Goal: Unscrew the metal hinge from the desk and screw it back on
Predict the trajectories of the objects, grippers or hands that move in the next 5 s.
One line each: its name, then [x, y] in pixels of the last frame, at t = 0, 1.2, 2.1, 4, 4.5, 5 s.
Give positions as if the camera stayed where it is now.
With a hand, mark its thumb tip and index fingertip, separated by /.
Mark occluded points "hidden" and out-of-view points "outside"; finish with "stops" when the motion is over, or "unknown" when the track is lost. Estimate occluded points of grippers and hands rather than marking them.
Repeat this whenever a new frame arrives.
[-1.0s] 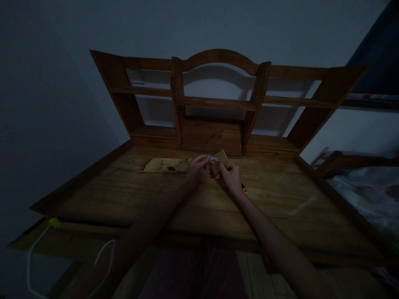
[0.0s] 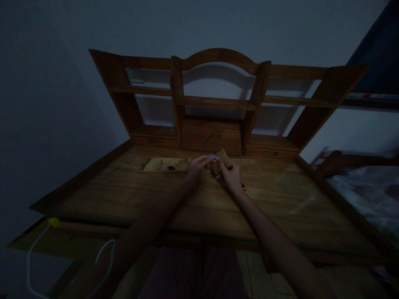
small square wood piece: [221, 160] [218, 162] [221, 156] hidden [123, 163] hidden
right hand: [219, 160]/[219, 166] [216, 162]/[216, 166] [223, 159]/[221, 160] [216, 168]/[212, 161] stops

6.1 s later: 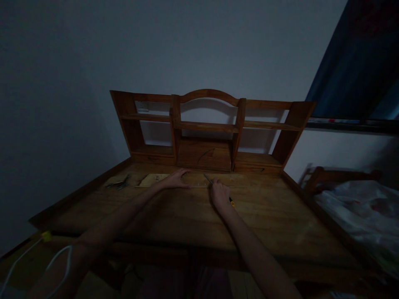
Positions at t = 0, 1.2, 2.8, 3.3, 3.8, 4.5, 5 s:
long wooden plank: [184, 180] [55, 202] [77, 203] [65, 201] [97, 190] stops
yellow and black screwdriver: [229, 199] [196, 185] hidden hidden [123, 199] stops
left hand: [190, 188]/[192, 171] [89, 196]/[80, 176] [99, 199]/[95, 181] [146, 175]/[152, 172] [197, 181]/[197, 183] [197, 183]/[199, 185] [201, 189]/[198, 190]
right hand: [217, 185]/[214, 184] [196, 187]/[196, 186] unknown

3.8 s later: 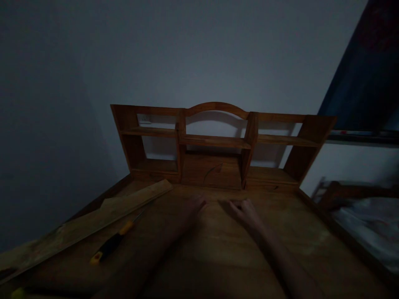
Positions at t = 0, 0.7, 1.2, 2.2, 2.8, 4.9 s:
left hand: [206, 204]/[206, 206] [207, 208]/[209, 210] [212, 216]/[208, 216] [212, 214]/[208, 215] stops
right hand: [228, 204]/[229, 213] [223, 215]/[227, 224] [211, 221]/[209, 216] [211, 218]/[208, 217] [213, 217]/[212, 216] [214, 221]/[213, 216]

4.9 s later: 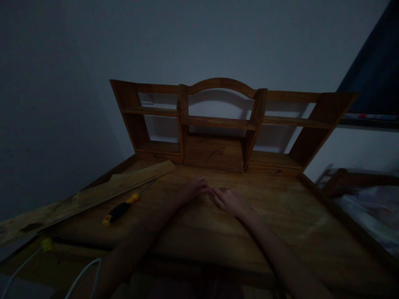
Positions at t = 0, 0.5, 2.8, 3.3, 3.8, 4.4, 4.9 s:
long wooden plank: [94, 196] [94, 196] [94, 196] [51, 218] outside [214, 193] [211, 194]
right hand: [214, 196]/[213, 193] [213, 196]/[213, 194] [219, 188]/[218, 190] [230, 181]/[227, 183] [262, 196]/[258, 200] [271, 202]/[271, 191] [252, 202]/[252, 185]

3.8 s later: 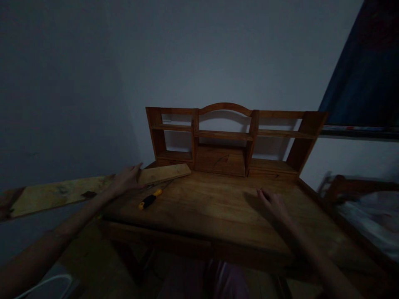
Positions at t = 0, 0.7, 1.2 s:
long wooden plank: [109, 184] [220, 185] [218, 188]
left hand: [148, 184]/[143, 165] [229, 198]/[229, 171] [229, 200]/[232, 180]
right hand: [258, 192]/[256, 197] [265, 195]/[265, 188] [251, 198]/[251, 186]

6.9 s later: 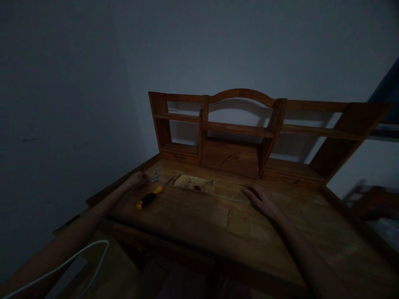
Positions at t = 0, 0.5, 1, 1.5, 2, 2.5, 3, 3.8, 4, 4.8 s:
small metal hinge: [154, 177] [166, 175] [178, 174] [233, 174] [240, 186] stops

